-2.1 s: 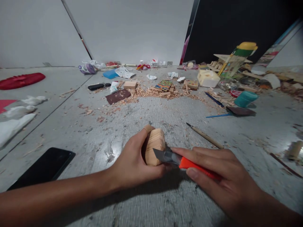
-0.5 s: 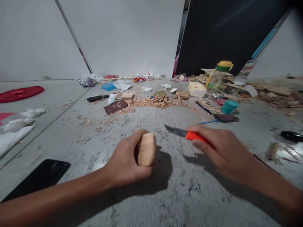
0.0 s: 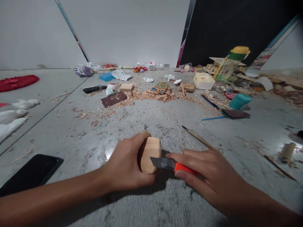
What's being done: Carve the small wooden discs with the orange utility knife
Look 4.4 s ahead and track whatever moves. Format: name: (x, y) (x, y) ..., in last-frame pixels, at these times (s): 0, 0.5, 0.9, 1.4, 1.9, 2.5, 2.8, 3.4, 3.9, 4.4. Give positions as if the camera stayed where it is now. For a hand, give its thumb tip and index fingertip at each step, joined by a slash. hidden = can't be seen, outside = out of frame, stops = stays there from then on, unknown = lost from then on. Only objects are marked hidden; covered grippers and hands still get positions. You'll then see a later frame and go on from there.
small wooden disc: (150, 155) (149, 149) (145, 162) (140, 198) (127, 217) (135, 198) outside (132, 199) (132, 201) (131, 207)
orange utility knife: (181, 168) (186, 159) (210, 152) (191, 216) (238, 130) (179, 208) (194, 142) (180, 211) (178, 224) outside
left hand: (152, 170)/(147, 153) (148, 166)/(145, 146) (148, 181)/(142, 161) (141, 224)/(138, 189) outside/(132, 206) (140, 220)/(135, 188) outside/(136, 224) (134, 213)/(131, 176) (139, 223)/(135, 187) (142, 226)/(141, 189)
right hand: (176, 172)/(166, 165) (186, 155)/(175, 142) (208, 151)/(197, 138) outside/(168, 207) (221, 128)/(206, 116) (173, 224)/(155, 201) (191, 150)/(180, 141) (176, 222)/(157, 195) outside/(150, 202) outside/(144, 213)

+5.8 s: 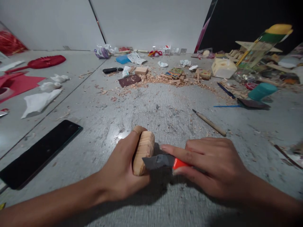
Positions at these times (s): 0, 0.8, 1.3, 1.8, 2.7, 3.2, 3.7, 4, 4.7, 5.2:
orange utility knife: (179, 165) (178, 174) (171, 172) (173, 168) (173, 171) (175, 167) (222, 106) (183, 167) (177, 168) (178, 156)
left hand: (148, 166)/(148, 149) (151, 169)/(149, 149) (165, 180)/(164, 140) (150, 200)/(159, 170) (162, 178)/(157, 154) (153, 181)/(153, 160) unknown
right hand: (176, 167)/(161, 149) (174, 179)/(158, 159) (167, 180)/(156, 163) (173, 170)/(161, 155) (169, 183)/(162, 171) (174, 177)/(164, 155) (211, 108)/(206, 107) (178, 172)/(174, 164) (174, 176)/(174, 165) (173, 167)/(177, 155)

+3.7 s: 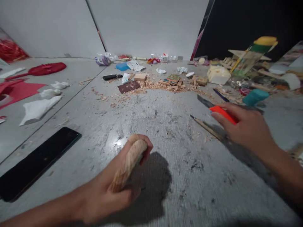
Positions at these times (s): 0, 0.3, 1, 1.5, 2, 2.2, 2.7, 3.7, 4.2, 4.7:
small wooden disc: (140, 159) (138, 158) (144, 162) (145, 154) (134, 158) (128, 147) (140, 156) (144, 150) (133, 148) (152, 141)
orange utility knife: (218, 112) (182, 173) (177, 174) (178, 162) (192, 127) (224, 121) (178, 173) (180, 154) (215, 132) (194, 129)
right hand: (208, 114)/(203, 113) (177, 179)/(173, 171) (174, 183)/(173, 171) (172, 174)/(176, 161) (198, 132)/(196, 130) (222, 121)/(215, 120) (170, 186)/(182, 183) (171, 166)/(180, 158) (213, 137)/(216, 133) (199, 141)/(191, 143)

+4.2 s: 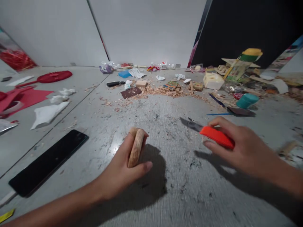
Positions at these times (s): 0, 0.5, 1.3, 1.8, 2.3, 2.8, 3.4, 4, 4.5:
small wooden disc: (136, 148) (153, 141) (157, 139) (155, 140) (158, 142) (157, 141) (155, 138) (158, 144) (157, 147)
orange utility knife: (208, 132) (190, 130) (182, 159) (184, 151) (183, 160) (183, 158) (183, 153) (182, 158) (183, 162)
left hand: (150, 162)/(144, 142) (168, 155)/(160, 133) (180, 168)/(161, 132) (179, 152)/(161, 138) (179, 165)/(163, 137) (178, 165)/(162, 133) (180, 147)/(156, 134) (169, 159)/(165, 134) (162, 160)/(163, 145)
right hand: (207, 137)/(210, 133) (194, 140)/(188, 142) (184, 164)/(182, 160) (183, 159)/(181, 154) (180, 166)/(180, 169) (183, 163)/(180, 166) (184, 157)/(180, 154) (182, 163)/(179, 165) (180, 167)/(178, 166)

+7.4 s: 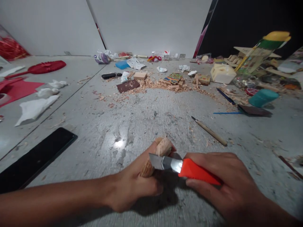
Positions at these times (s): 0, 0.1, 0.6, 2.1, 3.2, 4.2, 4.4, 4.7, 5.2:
small wooden disc: (156, 156) (156, 155) (146, 155) (153, 163) (155, 159) (167, 165) (154, 153) stops
orange utility knife: (188, 168) (188, 166) (211, 132) (208, 142) (196, 162) (194, 165) (199, 163) (186, 172) (191, 163)
wooden-handled carving tool: (209, 131) (209, 131) (260, 121) (269, 122) stops
thin blue paintbrush: (226, 113) (226, 113) (234, 105) (231, 107) stops
left hand: (166, 196)/(168, 165) (166, 194)/(169, 163) (158, 189)/(167, 147) (164, 215)/(175, 161) (165, 191)/(170, 155) (191, 201)/(181, 158) (175, 180)/(168, 145) (173, 178)/(165, 151) (160, 185)/(160, 163)
right hand: (185, 176)/(181, 172) (183, 174)/(181, 169) (211, 131)/(207, 131) (202, 148)/(200, 149) (193, 170)/(190, 164) (181, 180)/(169, 152) (194, 171)/(188, 166) (183, 183)/(183, 178) (192, 165)/(188, 152)

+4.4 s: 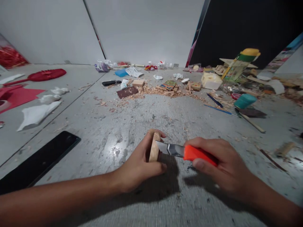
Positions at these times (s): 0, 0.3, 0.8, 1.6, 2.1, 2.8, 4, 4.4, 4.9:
small wooden disc: (154, 148) (154, 147) (155, 148) (153, 144) (155, 145) (156, 144) (152, 142) (153, 140) (152, 136)
orange utility knife: (191, 153) (182, 162) (186, 155) (180, 158) (184, 152) (187, 147) (180, 156) (182, 152) (184, 141)
left hand: (173, 169)/(166, 142) (171, 169)/(163, 147) (160, 175)/(159, 157) (164, 157)/(157, 145) (159, 164)/(155, 151) (161, 163)/(158, 150) (165, 155)/(155, 142) (159, 156)/(154, 144) (157, 153)/(154, 142)
right hand: (188, 159)/(183, 157) (179, 169)/(180, 168) (187, 156)/(183, 147) (180, 164)/(176, 158) (184, 158)/(181, 148) (186, 152)/(185, 147) (178, 162)/(181, 162) (180, 159)/(184, 154) (180, 147)/(184, 143)

